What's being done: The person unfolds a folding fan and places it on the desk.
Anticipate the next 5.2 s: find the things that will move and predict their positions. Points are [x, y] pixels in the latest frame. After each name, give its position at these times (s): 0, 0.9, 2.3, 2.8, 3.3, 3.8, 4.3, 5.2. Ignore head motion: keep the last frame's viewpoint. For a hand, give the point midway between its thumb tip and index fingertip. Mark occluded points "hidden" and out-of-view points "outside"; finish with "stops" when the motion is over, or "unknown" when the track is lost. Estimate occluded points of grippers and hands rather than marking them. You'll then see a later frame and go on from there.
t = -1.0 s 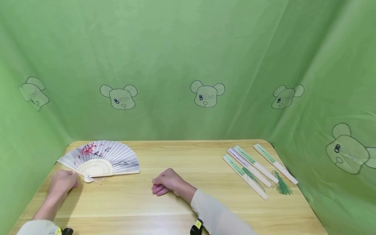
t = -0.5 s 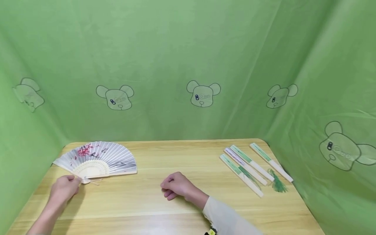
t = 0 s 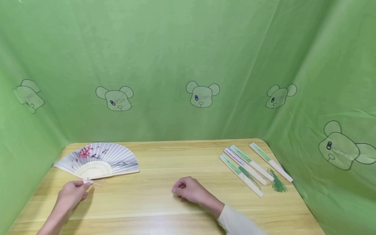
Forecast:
left hand: [97, 181] [111, 180] [150, 174] [159, 173] [167, 171] [175, 167] [181, 165] [190, 166]
right hand: [182, 189] [207, 187] [233, 183] [241, 179] [247, 177] [252, 176] [255, 177] [255, 183]

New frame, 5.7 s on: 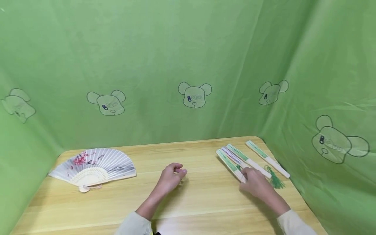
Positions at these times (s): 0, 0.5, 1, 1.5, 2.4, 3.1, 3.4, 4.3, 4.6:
green folding fan with tassel: [236, 172] [232, 173] [229, 173] [224, 175] [215, 183] [213, 185] [209, 186] [190, 189] [186, 190]
left hand: [193, 167] [198, 169] [204, 168] [208, 168] [214, 171] [212, 173] [209, 172] [192, 173] [189, 174]
right hand: [250, 178] [246, 179] [243, 179] [240, 182] [232, 189] [229, 191] [224, 190] [207, 197] [202, 200]

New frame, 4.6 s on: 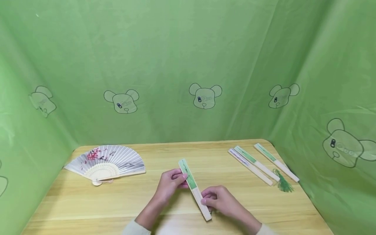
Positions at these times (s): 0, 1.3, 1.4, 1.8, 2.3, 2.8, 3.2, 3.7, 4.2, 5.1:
green folding fan with tassel: [194, 188] [181, 192] [181, 192] [179, 193] [182, 195] [181, 195] [181, 195] [182, 194] [181, 191] [182, 187]
left hand: [197, 173] [190, 191] [190, 192] [190, 197] [191, 200] [191, 199] [191, 198] [190, 197] stops
right hand: [209, 199] [194, 203] [193, 203] [192, 204] [193, 205] [193, 206] [193, 206] [193, 206] [194, 200] [197, 197]

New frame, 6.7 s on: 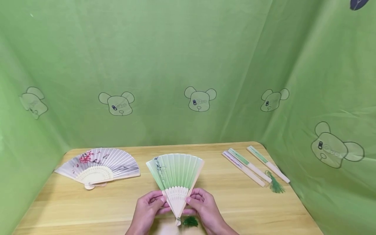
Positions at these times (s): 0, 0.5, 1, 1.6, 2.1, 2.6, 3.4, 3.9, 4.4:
green folding fan with tassel: [176, 184] [177, 183] [177, 182] [178, 178] [177, 179] [177, 177] [177, 174] [176, 172] [176, 171]
left hand: [177, 195] [175, 193] [174, 193] [173, 191] [171, 191] [169, 190] [169, 189] [166, 190] [165, 189]
right hand: [195, 196] [196, 194] [197, 193] [203, 188] [204, 190] [205, 188] [206, 185] stops

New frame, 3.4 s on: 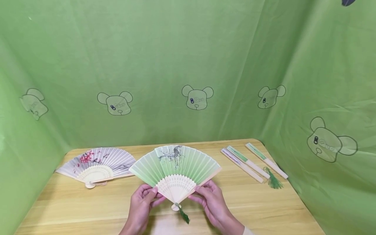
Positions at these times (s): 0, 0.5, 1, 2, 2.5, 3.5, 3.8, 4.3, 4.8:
left hand: [168, 187] [165, 187] [164, 186] [165, 186] [166, 185] [166, 185] [163, 184] [157, 180] [152, 181]
right hand: [205, 182] [205, 181] [205, 180] [208, 179] [210, 179] [212, 180] [210, 180] [213, 178] [219, 175]

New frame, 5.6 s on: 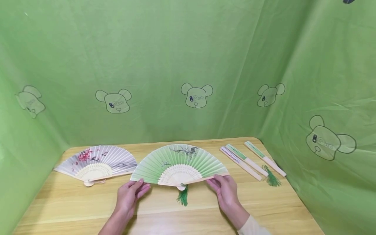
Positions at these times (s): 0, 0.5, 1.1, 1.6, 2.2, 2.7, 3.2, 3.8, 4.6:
right hand: [224, 172] [228, 172] [233, 169] stops

